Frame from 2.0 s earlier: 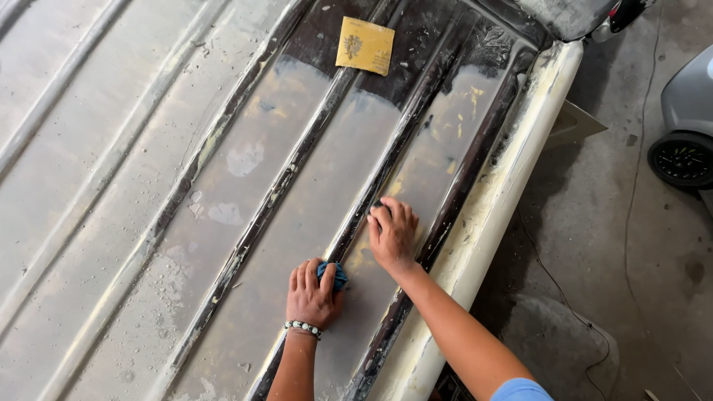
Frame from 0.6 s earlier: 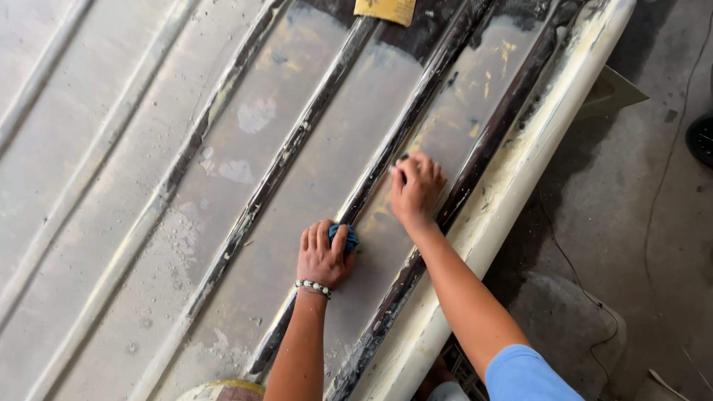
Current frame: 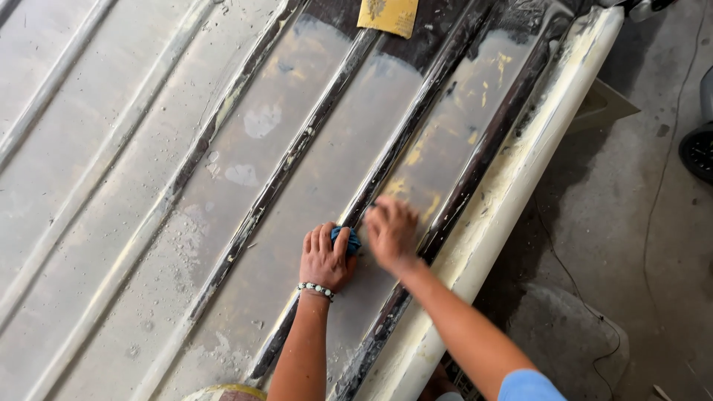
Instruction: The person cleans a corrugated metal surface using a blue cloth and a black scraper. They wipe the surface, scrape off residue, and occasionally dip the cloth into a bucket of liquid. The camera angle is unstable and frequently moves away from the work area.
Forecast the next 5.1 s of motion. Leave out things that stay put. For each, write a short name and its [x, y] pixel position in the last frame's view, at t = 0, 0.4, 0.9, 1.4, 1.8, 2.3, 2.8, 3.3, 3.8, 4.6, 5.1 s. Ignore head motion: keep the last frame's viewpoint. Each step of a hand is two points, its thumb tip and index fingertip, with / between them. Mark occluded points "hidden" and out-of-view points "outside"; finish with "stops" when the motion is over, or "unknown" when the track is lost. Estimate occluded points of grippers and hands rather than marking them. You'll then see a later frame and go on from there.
blue cloth: [346, 241] [347, 241] [345, 237] [346, 234] [351, 242] [360, 250] [375, 271] [333, 286] [324, 281] stops
black scraper block: [377, 208] [393, 184] [369, 224] [397, 173] [399, 171] [369, 222] [406, 184] [447, 142] [331, 240] [359, 231] [361, 230]
left hand: [352, 252]/[347, 227] [354, 252]/[347, 226] [352, 250]/[346, 222] [354, 247]/[345, 221] [358, 252]/[354, 229] [365, 251]/[360, 236] [380, 258]/[368, 258] [386, 274]/[360, 247] [339, 239]/[335, 231] [364, 233]/[356, 225] [366, 226]/[354, 221]
right hand: [366, 216]/[371, 219] [379, 201]/[385, 204] [362, 233]/[362, 226] [391, 182]/[395, 179] [392, 182]/[398, 182] [369, 229]/[372, 223] [319, 281]/[324, 269] [435, 139]/[444, 133] [368, 274]/[360, 237] [421, 160]/[401, 126] [378, 237]/[360, 213]

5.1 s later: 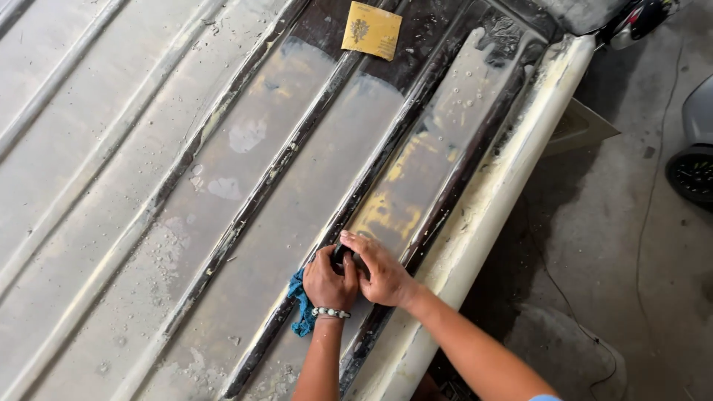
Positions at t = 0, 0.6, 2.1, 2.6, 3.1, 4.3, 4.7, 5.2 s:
blue cloth: [301, 304] [323, 278] [329, 275] [294, 284] stops
black scraper block: [343, 257] [369, 257] [398, 173] [406, 144] [421, 118] [384, 156] stops
left hand: [349, 253]/[337, 248] [339, 275]/[322, 258] [336, 273]/[322, 251] [355, 233]/[356, 202] [362, 229]/[360, 196] stops
right hand: [360, 265]/[341, 240] [360, 269]/[371, 256] [387, 174]/[392, 175] [402, 142]/[407, 140] [412, 117]/[423, 113] [376, 158]/[391, 152] [386, 148]/[400, 145] [381, 151]/[394, 149]

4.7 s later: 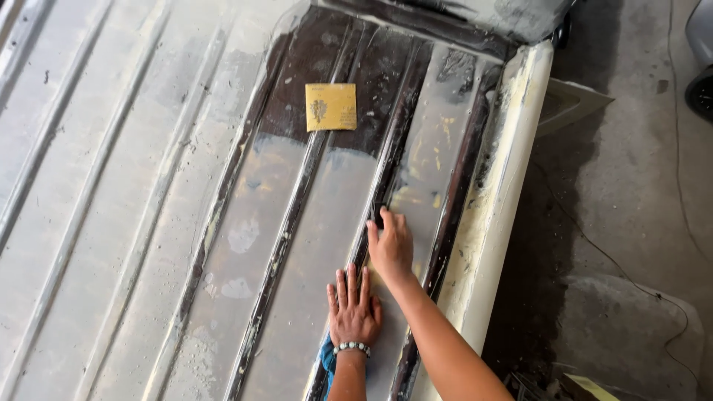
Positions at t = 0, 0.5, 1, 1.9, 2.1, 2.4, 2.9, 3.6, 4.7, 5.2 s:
black scraper block: [378, 217] [377, 223] [385, 203] [390, 174] [386, 206] [391, 176] [392, 175] [379, 223] [376, 235] [391, 185]
right hand: [373, 214]/[386, 204] [368, 220]/[381, 211] [374, 203]/[387, 196] [381, 172]/[393, 174] [374, 203]/[388, 203] [380, 176]/[395, 174] [381, 174]/[396, 173] [368, 220]/[381, 217] [367, 236]/[379, 231] [381, 182]/[394, 180]

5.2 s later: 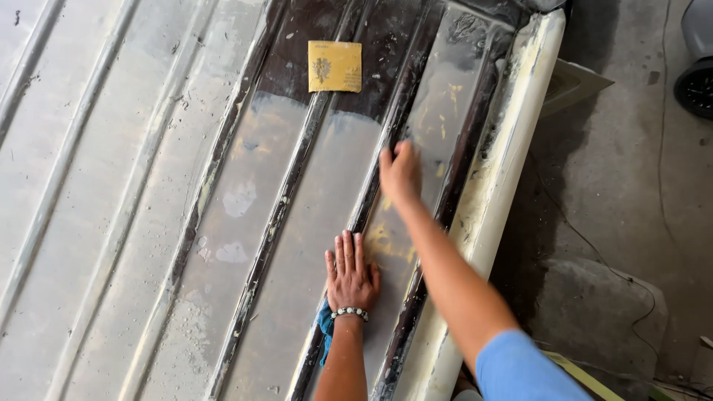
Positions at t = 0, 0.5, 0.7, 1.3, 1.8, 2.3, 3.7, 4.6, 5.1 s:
black scraper block: [393, 153] [398, 129] [385, 183] [401, 140] [400, 208] [416, 200] [425, 187] stops
left hand: [372, 264]/[355, 234] [375, 259]/[352, 230] [376, 258]/[353, 229] [376, 256]/[352, 227] [376, 252]/[365, 224] [390, 190]/[387, 157] [412, 220]/[391, 187] [376, 274]/[351, 243] [355, 278]/[357, 252]
right hand: [384, 148]/[397, 147] [389, 126]/[404, 126] [376, 179]/[389, 177] [392, 135]/[405, 136] [391, 216]/[405, 203] [411, 208]/[421, 192] [420, 195]/[428, 184] [416, 194]/[425, 184] [413, 194]/[424, 182]

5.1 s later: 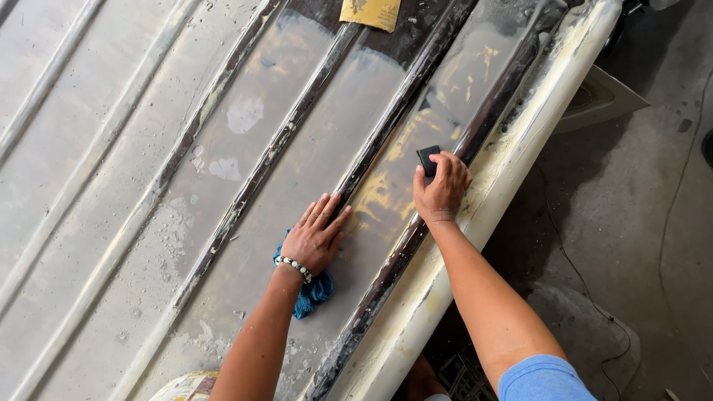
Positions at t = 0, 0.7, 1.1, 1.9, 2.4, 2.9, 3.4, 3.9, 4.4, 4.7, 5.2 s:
black scraper block: [430, 159] [428, 161] [428, 160] [427, 160] [428, 156] [382, 178] [351, 203] [343, 206] [341, 206] [376, 159] [374, 164]
left hand: [341, 233]/[350, 208] [349, 239]/[356, 210] [427, 254]/[412, 211] [393, 271]/[395, 236] [333, 246]/[341, 216] [325, 244]/[327, 218] [327, 241]/[328, 215] [323, 238]/[320, 211] [323, 239]/[321, 212] [324, 240]/[328, 211] [322, 240]/[327, 210]
right hand: [419, 167]/[432, 157] [418, 170]/[430, 161] [422, 166]/[431, 157] [420, 166]/[429, 157] [419, 164]/[429, 156] [371, 183]/[385, 169] [339, 207]/[358, 190] [339, 196]/[352, 193] [338, 195]/[350, 193] [370, 150]/[383, 152] [364, 158]/[375, 160]

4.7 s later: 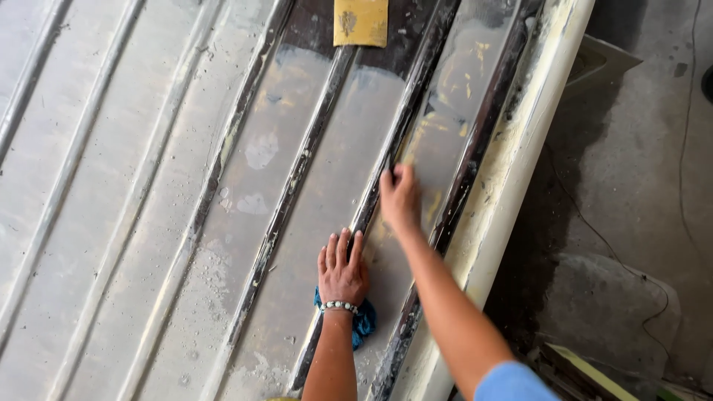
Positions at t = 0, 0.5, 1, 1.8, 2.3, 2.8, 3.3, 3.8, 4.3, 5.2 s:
black scraper block: [393, 176] [392, 181] [393, 175] [387, 192] [389, 200] [376, 219] [356, 267] [358, 270] [367, 242] [382, 200]
left hand: [359, 261]/[358, 233] [357, 261]/[357, 232] [355, 262]/[354, 234] [341, 258]/[337, 237] [349, 278]/[347, 258] [332, 283]/[324, 260] [337, 279]/[330, 258] [336, 280]/[331, 273] stops
right hand: [386, 168]/[398, 168] [382, 177]/[392, 177] [383, 170]/[393, 170] [376, 193]/[387, 190] [378, 204]/[389, 202] [369, 223]/[381, 221] [348, 266]/[360, 260] [352, 263]/[365, 257] [357, 241]/[370, 238] [373, 197]/[384, 200]

